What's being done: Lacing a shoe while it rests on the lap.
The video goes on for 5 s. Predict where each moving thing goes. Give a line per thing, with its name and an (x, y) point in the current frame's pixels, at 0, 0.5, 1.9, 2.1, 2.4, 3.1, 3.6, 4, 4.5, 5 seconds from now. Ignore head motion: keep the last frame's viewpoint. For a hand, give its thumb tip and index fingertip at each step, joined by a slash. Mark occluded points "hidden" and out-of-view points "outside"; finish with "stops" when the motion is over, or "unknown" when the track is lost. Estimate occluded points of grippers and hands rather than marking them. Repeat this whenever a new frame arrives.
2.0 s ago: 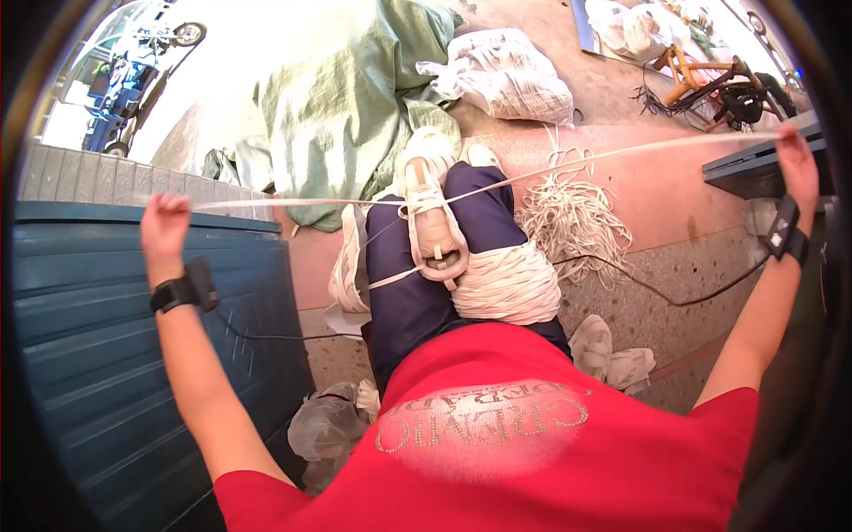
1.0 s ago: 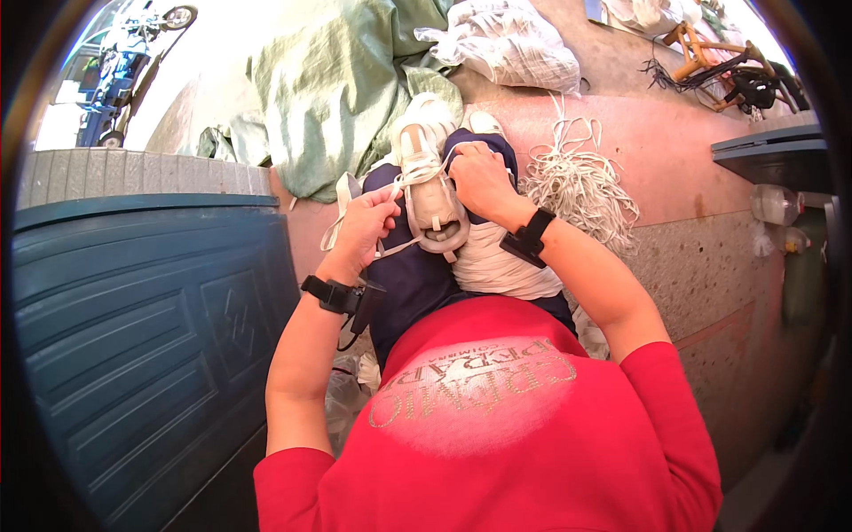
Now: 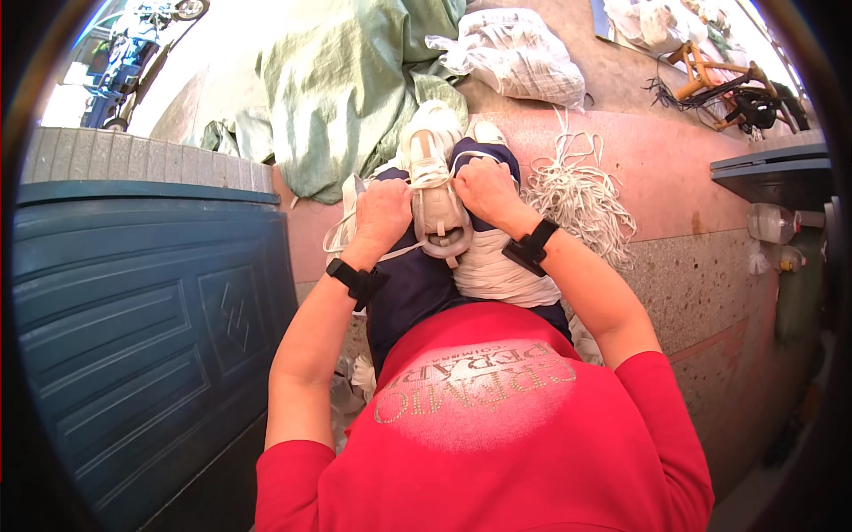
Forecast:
white flat shoelace: (430, 178) (431, 180) (456, 181) (434, 175) (436, 177) (431, 178) (452, 204) (432, 178) stops
left hand: (410, 192)/(405, 194) (412, 192)/(402, 191) (453, 162)/(450, 159) (413, 166)/(412, 164) (416, 183)/(418, 174) (419, 178)/(413, 179) (458, 190)/(437, 192) (404, 173)/(405, 168) (404, 193)/(403, 191) (396, 173)/(403, 167)

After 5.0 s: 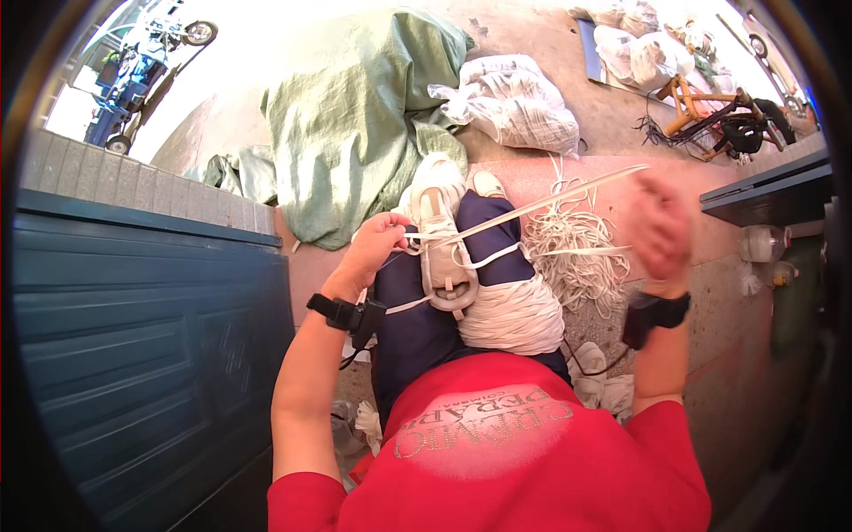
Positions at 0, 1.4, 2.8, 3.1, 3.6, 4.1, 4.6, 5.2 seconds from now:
left hand: (405, 229)/(412, 223) (195, 233)/(197, 238) (417, 254)/(414, 256) (427, 248)/(431, 240) (434, 260)/(432, 233) (429, 250)/(428, 247) (435, 248)/(429, 247) (435, 245)/(438, 242)
right hand: (650, 187)/(644, 199) (463, 250)/(458, 247) (455, 256)/(453, 237) (462, 231)/(455, 240) (466, 224)/(465, 235) (463, 231)/(468, 245) (456, 231)/(459, 247) (422, 220)/(424, 218)

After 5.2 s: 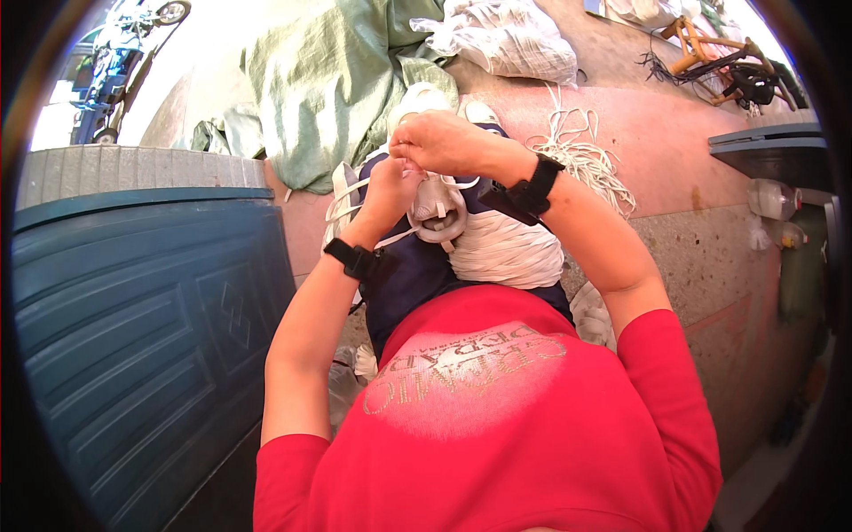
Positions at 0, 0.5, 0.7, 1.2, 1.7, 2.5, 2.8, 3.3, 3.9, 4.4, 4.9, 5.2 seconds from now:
white flat shoelace: (421, 173) (400, 160) (425, 160) (422, 156) (417, 155) (424, 170) (424, 169) (418, 168) (422, 166) (413, 172) (435, 161) (436, 160)
left hand: (418, 173)/(421, 170) (436, 175)/(427, 174) (424, 165)/(419, 172) (423, 164)/(416, 167) (403, 161)/(408, 169) (276, 193)/(281, 188) (371, 188)/(372, 192) (397, 184)/(399, 191) (394, 181)/(395, 187) (389, 183)/(390, 188) (432, 173)/(430, 170) (437, 170)/(431, 168)
right hand: (397, 146)/(400, 145) (389, 148)/(393, 146) (407, 121)/(404, 107) (438, 180)/(441, 170) (447, 180)/(438, 170) (662, 144)/(657, 139) (661, 114)/(649, 121) (436, 169)/(425, 155) (451, 150)/(446, 135) (433, 174)/(423, 163) (447, 165)/(450, 145) (447, 162)/(452, 145)

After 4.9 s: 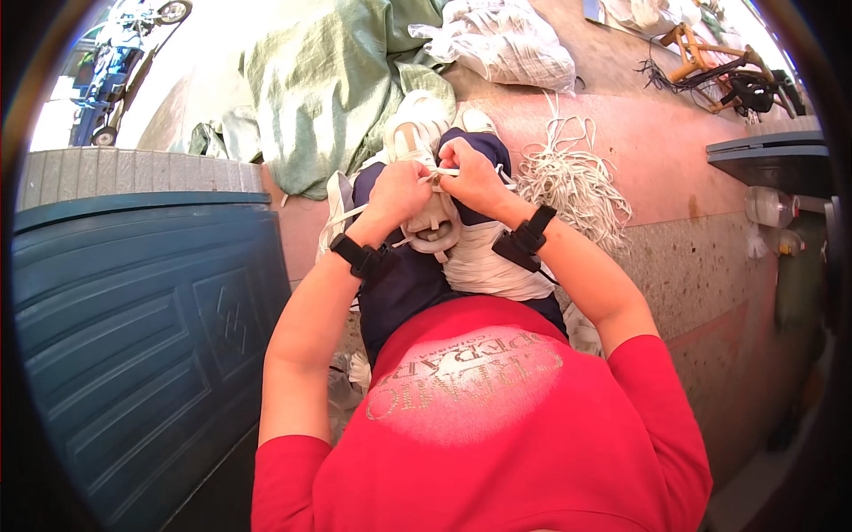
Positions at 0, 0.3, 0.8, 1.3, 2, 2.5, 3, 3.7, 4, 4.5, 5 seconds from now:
white flat shoelace: (430, 172) (431, 170) (431, 177) (434, 174) (440, 170) (424, 177) (422, 176) (421, 179) (411, 179) (418, 173) (419, 175)
left hand: (427, 183)/(425, 180) (432, 181)/(426, 178) (422, 181)/(417, 176) (422, 166)/(415, 157) (431, 149)/(429, 143) (409, 179)/(410, 170) (408, 175)/(406, 165) (195, 155)/(216, 165) (57, 235)/(67, 248) (386, 181)/(391, 186) (344, 173)/(341, 195)
right hand: (442, 176)/(446, 156) (442, 173)/(447, 155) (467, 206)/(461, 205) (476, 178)/(466, 177) (438, 151)/(429, 152) (413, 174)/(408, 172) (417, 175)/(408, 175) (448, 183)/(441, 172) (436, 177)/(431, 160) (515, 142)/(510, 134) (471, 177)/(471, 163)

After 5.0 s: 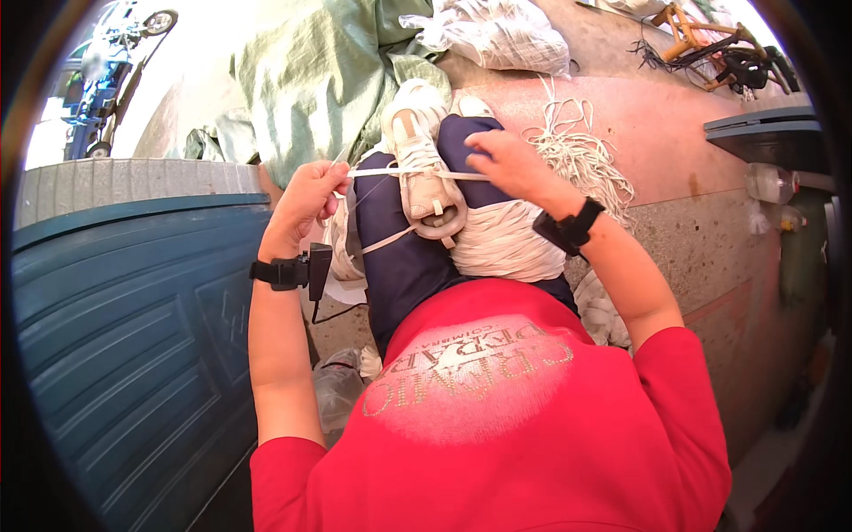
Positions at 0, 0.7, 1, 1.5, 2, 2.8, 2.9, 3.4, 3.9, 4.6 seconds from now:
left hand: (345, 163)/(342, 185) (405, 177)/(396, 182) (407, 172)/(400, 167) (418, 179)/(411, 176) (404, 176)/(402, 170) (388, 163)/(384, 163) (387, 158)/(390, 165) (414, 181)/(406, 174) (408, 168)/(400, 163) (415, 181)/(416, 171)
right hand: (474, 161)/(473, 146) (451, 170)/(458, 166) (452, 164)/(454, 157) (442, 155)/(457, 160) (437, 167)/(460, 172) (445, 172)/(459, 175) (444, 170)/(458, 173) (444, 170)/(461, 172) (443, 170)/(460, 173) (483, 163)/(493, 164)

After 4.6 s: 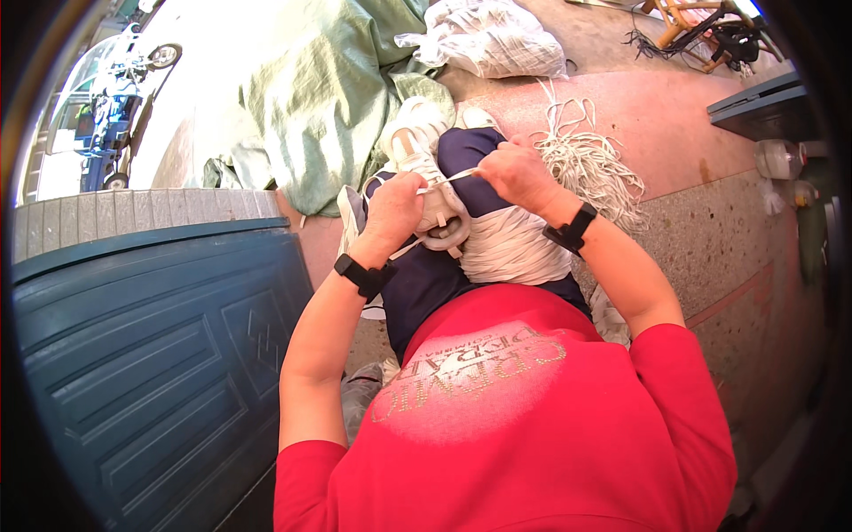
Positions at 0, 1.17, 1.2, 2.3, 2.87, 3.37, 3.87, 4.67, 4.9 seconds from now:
white flat shoelace: (427, 178) (420, 179) (420, 178) (421, 174) (419, 177) (419, 177) (446, 173) (426, 184) (436, 180)
left hand: (419, 196)/(419, 187) (387, 213)/(394, 216) (400, 213)/(405, 216) (401, 199)/(402, 199) (407, 210)/(393, 202) (406, 206)/(402, 204) (452, 160)/(448, 133) (442, 141)/(430, 129) (435, 151)/(433, 131)
right hand: (481, 173)/(491, 173) (513, 183)/(504, 187) (491, 199)/(481, 201) (458, 181)/(455, 173) (454, 181)/(456, 179) (449, 189)/(456, 184) (462, 192)/(463, 185) (521, 52)/(511, 62) unknown

